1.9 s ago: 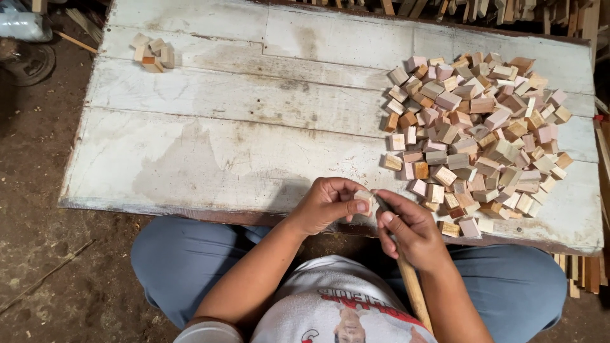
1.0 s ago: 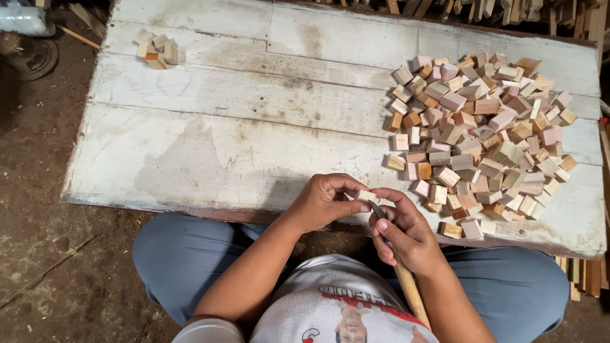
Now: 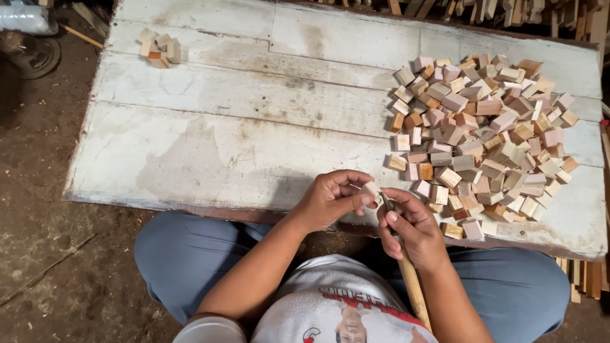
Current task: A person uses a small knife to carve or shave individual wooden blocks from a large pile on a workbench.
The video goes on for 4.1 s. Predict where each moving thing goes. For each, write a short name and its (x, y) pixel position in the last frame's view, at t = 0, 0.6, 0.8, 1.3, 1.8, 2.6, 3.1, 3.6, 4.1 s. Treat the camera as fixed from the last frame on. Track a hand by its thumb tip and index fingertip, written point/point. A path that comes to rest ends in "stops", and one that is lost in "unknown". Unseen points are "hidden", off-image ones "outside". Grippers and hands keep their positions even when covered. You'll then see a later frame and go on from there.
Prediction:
carving knife with long wooden handle: (410, 277) (428, 266) (410, 276) (410, 278) (414, 277) (410, 278) (408, 277) (435, 269) (411, 276)
pale wooden block: (372, 191) (370, 189) (372, 186) (372, 192) (372, 196) (367, 199) (369, 188) (353, 181) (368, 190)
left hand: (368, 201)/(371, 180) (371, 201)/(372, 177) (373, 201)/(371, 178) (371, 205)/(371, 182) (368, 210)/(372, 186) (361, 211)/(367, 189) (374, 206)/(365, 182) (360, 191)/(353, 172) (370, 198)/(367, 182)
right hand: (391, 214)/(384, 190) (412, 201)/(407, 174) (388, 214)/(386, 174) (386, 218)/(381, 183) (391, 218)/(386, 184) (389, 212)/(381, 187) (385, 215)/(382, 188) (421, 201)/(420, 176) (389, 211)/(389, 180)

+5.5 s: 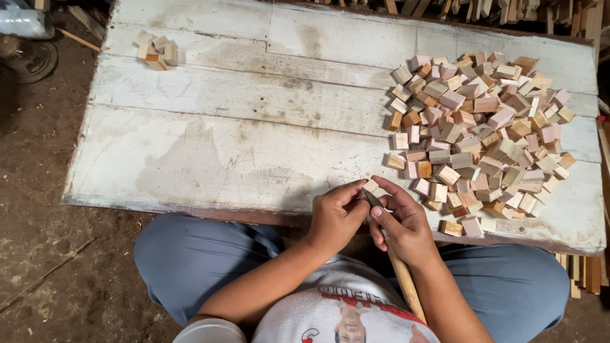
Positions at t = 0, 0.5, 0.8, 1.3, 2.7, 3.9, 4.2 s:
right hand: (377, 209)/(375, 178) (386, 206)/(382, 177) (385, 204)/(381, 182) (386, 214)/(382, 182) (391, 214)/(384, 190) (391, 217)/(388, 181) (384, 218)/(380, 184)

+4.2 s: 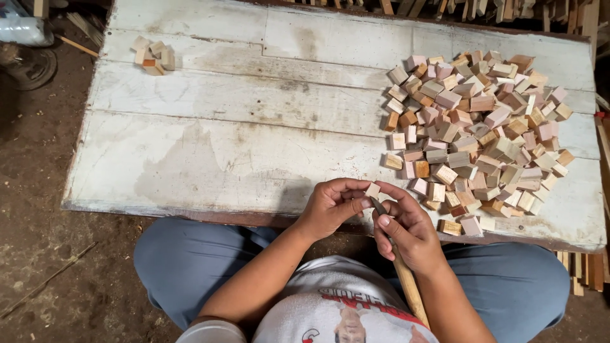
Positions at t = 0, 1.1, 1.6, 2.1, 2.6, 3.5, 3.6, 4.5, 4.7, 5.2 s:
carving knife with long wooden handle: (405, 277) (410, 275) (407, 277) (406, 276) (406, 274) (250, 143) (237, 135) (414, 259) (438, 273) (411, 273)
pale wooden block: (373, 191) (368, 188) (372, 191) (369, 190) (365, 191) (160, 86) (145, 82) (154, 70) stops
orange-brown wooden block: (392, 120) (392, 120) (392, 120) (392, 120) (392, 120) (392, 120) (392, 120) (392, 120) (391, 119) (368, 183)
left hand: (367, 204)/(368, 185) (367, 196)/(370, 182) (366, 199)/(368, 186) (364, 199)/(367, 184) (358, 196)/(363, 181) (177, 93)/(168, 89) (169, 92)/(152, 78) (359, 135)/(357, 118) (397, 122)/(387, 111) (367, 197)/(363, 181)
right hand: (382, 217)/(377, 184) (389, 211)/(382, 184) (386, 215)/(380, 187) (384, 216)/(377, 188) (384, 207)/(376, 182) (200, 76)/(203, 72) (187, 66)/(192, 58) (406, 197)/(399, 181) (435, 205)/(425, 194) (382, 207)/(379, 179)

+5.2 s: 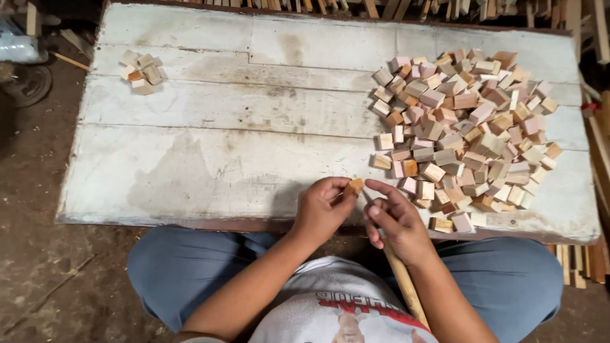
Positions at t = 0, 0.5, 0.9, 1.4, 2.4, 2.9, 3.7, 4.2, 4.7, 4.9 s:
carving knife with long wooden handle: (400, 273) (392, 276) (397, 276) (391, 274) (391, 284) (397, 280) (391, 280) stops
orange-brown wooden block: (355, 187) (350, 193) (346, 198) (346, 193) (349, 200) (353, 205) (345, 201) (346, 196) (345, 199) (351, 204)
left hand: (354, 201)/(350, 185) (350, 207)/(345, 197) (353, 207)/(343, 201) (349, 205)/(342, 199) (351, 209)/(348, 197) (355, 212)/(353, 200) (351, 211)/(348, 198) (346, 202)/(347, 185) (346, 200)/(349, 189) (356, 217)/(354, 193)
right hand: (370, 210)/(365, 182) (362, 214)/(356, 189) (371, 211)/(362, 192) (363, 212)/(354, 192) (364, 225)/(356, 195) (374, 223)/(363, 200) (364, 222)/(354, 200) (367, 217)/(357, 197) (372, 222)/(362, 198) (369, 225)/(361, 195)

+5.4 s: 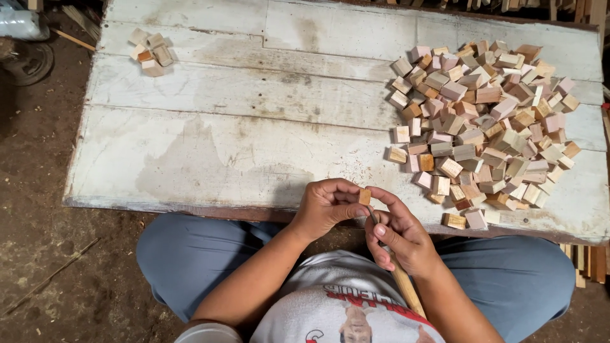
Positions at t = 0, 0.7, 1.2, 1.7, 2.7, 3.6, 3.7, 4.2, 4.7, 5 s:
carving knife with long wooden handle: (402, 280) (407, 282) (412, 278) (405, 281) (405, 277) (404, 280) (403, 279) (414, 275) (407, 281) (409, 280)
right hand: (376, 227)/(368, 189) (381, 227)/(371, 197) (388, 221)/(378, 189) (381, 220)/(371, 196) (381, 217)/(371, 193) (378, 221)/(372, 190) (379, 220)/(371, 192) (391, 213)/(382, 191) (381, 220)/(372, 194) (389, 216)/(379, 195)

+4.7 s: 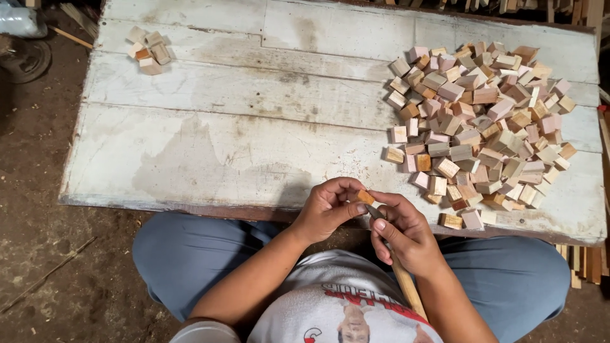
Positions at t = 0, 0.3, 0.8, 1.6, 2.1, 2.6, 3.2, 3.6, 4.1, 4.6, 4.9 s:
carving knife with long wooden handle: (405, 281) (408, 280) (405, 280) (422, 268) (413, 274) (404, 275) (400, 275) (402, 274) (410, 274) (407, 279) (404, 280)
orange-brown wooden block: (365, 197) (363, 198) (366, 199) (370, 213) (367, 199) (360, 187) (363, 189) stops
left hand: (366, 208)/(362, 190) (366, 211)/(366, 194) (365, 211)/(363, 191) (364, 220)/(366, 198) (362, 207)/(366, 189) (364, 198)/(359, 179) (361, 201)/(360, 187) (365, 202)/(359, 188) stops
right hand: (380, 220)/(371, 194) (388, 217)/(377, 195) (381, 221)/(371, 196) (405, 199)/(397, 177) (397, 205)/(388, 183) (381, 213)/(374, 187) (374, 212)/(371, 185) (377, 209)/(370, 187) (390, 203)/(383, 183) (382, 220)/(374, 186) (380, 221)/(371, 192)

